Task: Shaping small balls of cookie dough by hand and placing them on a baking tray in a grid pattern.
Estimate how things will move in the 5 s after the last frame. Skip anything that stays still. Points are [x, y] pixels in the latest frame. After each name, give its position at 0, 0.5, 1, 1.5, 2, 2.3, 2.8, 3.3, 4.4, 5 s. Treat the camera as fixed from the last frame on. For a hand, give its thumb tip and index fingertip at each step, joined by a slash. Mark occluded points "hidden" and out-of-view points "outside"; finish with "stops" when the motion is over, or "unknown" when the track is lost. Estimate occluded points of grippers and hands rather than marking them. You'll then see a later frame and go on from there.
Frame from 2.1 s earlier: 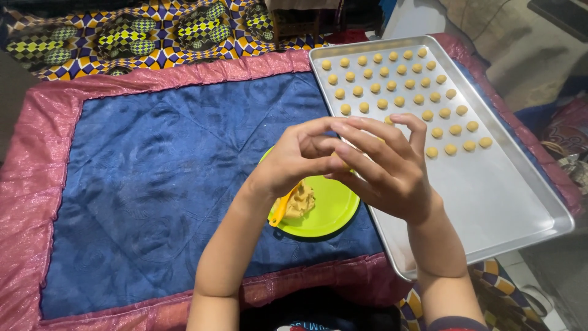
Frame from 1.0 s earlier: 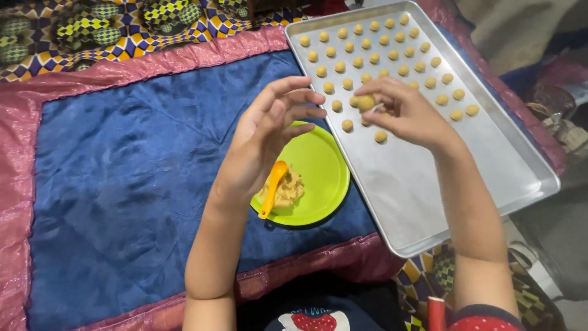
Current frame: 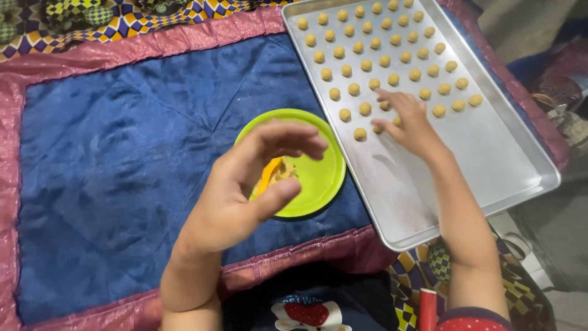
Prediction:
orange measuring spoon: [268, 173] [268, 165] [234, 143] [240, 147] [244, 148] [245, 148] [244, 148] [236, 143] [240, 148] [241, 146]
large lump of cookie dough: [284, 172] [284, 172] [262, 182] [262, 159] [283, 148] [288, 150] [286, 152] [286, 158] [287, 164] [270, 141]
left hand: [300, 184]/[312, 139] [269, 178]/[259, 173] [231, 151]/[240, 157] [240, 154]/[244, 154] [243, 155]/[246, 153] [244, 155]/[248, 152] [243, 156]/[246, 152] [246, 160]/[235, 145] stops
right hand: [374, 126]/[375, 95] [318, 171]/[309, 151] [277, 201]/[255, 161] [276, 171]/[260, 148] [295, 167]/[295, 126] [300, 165]/[298, 132] [304, 186]/[303, 134] [295, 166]/[280, 145] [308, 192]/[278, 160] [265, 154]/[273, 137]

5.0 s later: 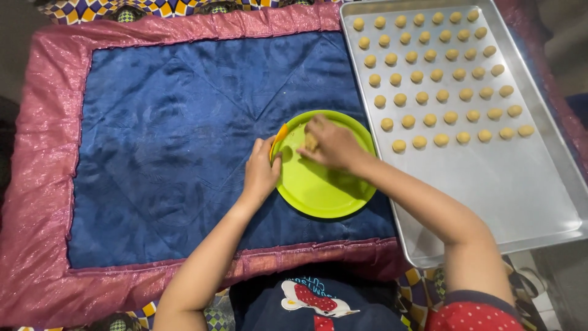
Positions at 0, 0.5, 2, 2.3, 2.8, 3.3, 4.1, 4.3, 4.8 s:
large lump of cookie dough: [313, 142] [329, 148] [319, 165] [328, 155] [323, 167] [325, 138] [322, 161] [326, 137] [314, 131]
right hand: [301, 151]/[311, 134] [326, 147]/[328, 111] [308, 166]/[310, 156] [313, 150]/[313, 148] [317, 192]/[314, 148] [312, 140]/[320, 139] [306, 161]/[316, 149] [315, 137]/[320, 124] [313, 138]/[314, 117]

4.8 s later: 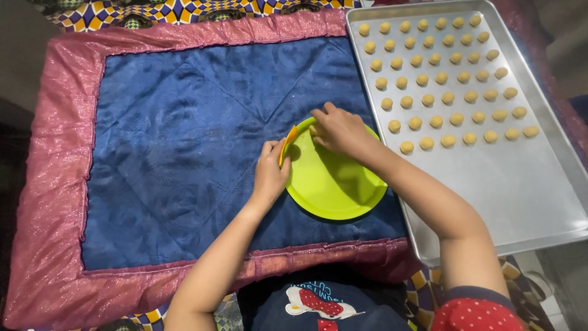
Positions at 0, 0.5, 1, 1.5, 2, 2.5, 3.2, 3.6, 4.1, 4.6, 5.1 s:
large lump of cookie dough: [320, 134] [307, 145] [304, 146] [324, 147] [304, 146] [334, 126] [339, 140] [358, 153] [372, 152] [381, 149] [363, 190]
right hand: [318, 141]/[319, 120] [304, 139]/[306, 123] [299, 154]/[295, 120] [321, 161]/[324, 130] [303, 154]/[308, 135] [332, 126]/[324, 108] [330, 129]/[331, 128] [352, 145]/[355, 148] [366, 140]/[361, 144] [381, 129]/[372, 130] [357, 193]/[352, 180]

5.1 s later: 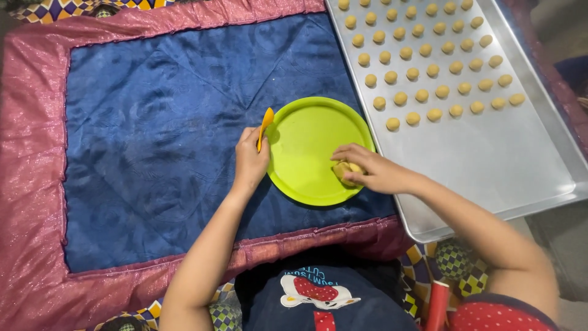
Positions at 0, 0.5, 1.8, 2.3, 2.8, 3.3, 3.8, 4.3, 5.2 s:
large lump of cookie dough: [347, 172] [339, 175] [334, 155] [329, 140] [333, 144] [326, 142] [334, 114] [322, 140] hidden
right hand: [340, 175]/[336, 162] [337, 183]/[328, 167] [322, 155]/[321, 125] [320, 131]/[329, 125] [328, 137]/[323, 129] [316, 140]/[319, 127] [324, 113]/[319, 105] [310, 130]/[313, 117] [301, 158]/[297, 123]

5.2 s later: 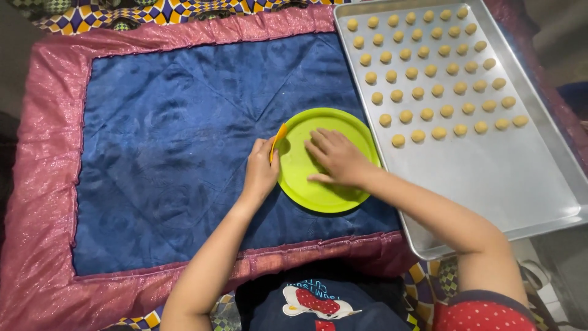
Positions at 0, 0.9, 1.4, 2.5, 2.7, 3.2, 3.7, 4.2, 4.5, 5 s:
orange measuring spoon: [277, 140] [279, 139] [278, 137] [300, 149] [299, 149] [301, 154] stops
left hand: [275, 151]/[276, 138] [276, 151]/[277, 137] [277, 149]/[277, 136] [295, 154]/[301, 158] [294, 155]/[299, 159] [295, 160]/[301, 163] stops
right hand: [309, 168]/[307, 135] [340, 123]/[320, 120] [305, 151]/[301, 124] [338, 147]/[333, 139] [342, 142]/[332, 135] [346, 150]/[341, 142] [349, 136]/[338, 123] [354, 150]/[333, 132] [344, 144]/[332, 131] [344, 137]/[340, 131]

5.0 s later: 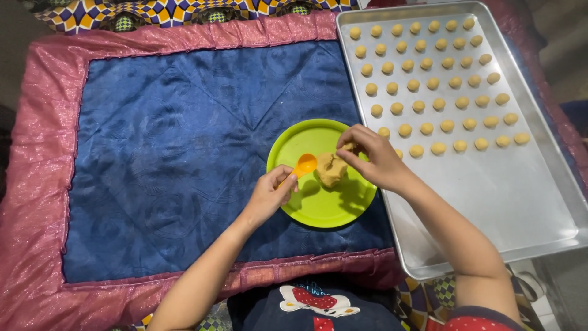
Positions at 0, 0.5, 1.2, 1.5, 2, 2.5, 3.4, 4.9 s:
orange measuring spoon: [299, 170] [298, 169] [308, 176] [310, 180] [314, 189] [313, 187] [308, 178] [302, 171]
small piece of cookie dough: [349, 147] [340, 153] [320, 166] [319, 170] [327, 178] [326, 176] [319, 168] [329, 158]
left hand: [293, 175]/[299, 179] [292, 172]/[298, 182] [300, 179]/[306, 193] [302, 183]/[313, 191] [307, 192]/[318, 191] [308, 192]/[318, 192] [300, 181]/[312, 181] [297, 179]/[296, 175]
right hand: [340, 154]/[335, 147] [338, 167]/[326, 132] [331, 168]/[314, 145] [320, 177]/[324, 170] [320, 185]/[316, 180] [322, 185]/[314, 176] [335, 156]/[328, 149] [331, 161]/[321, 145]

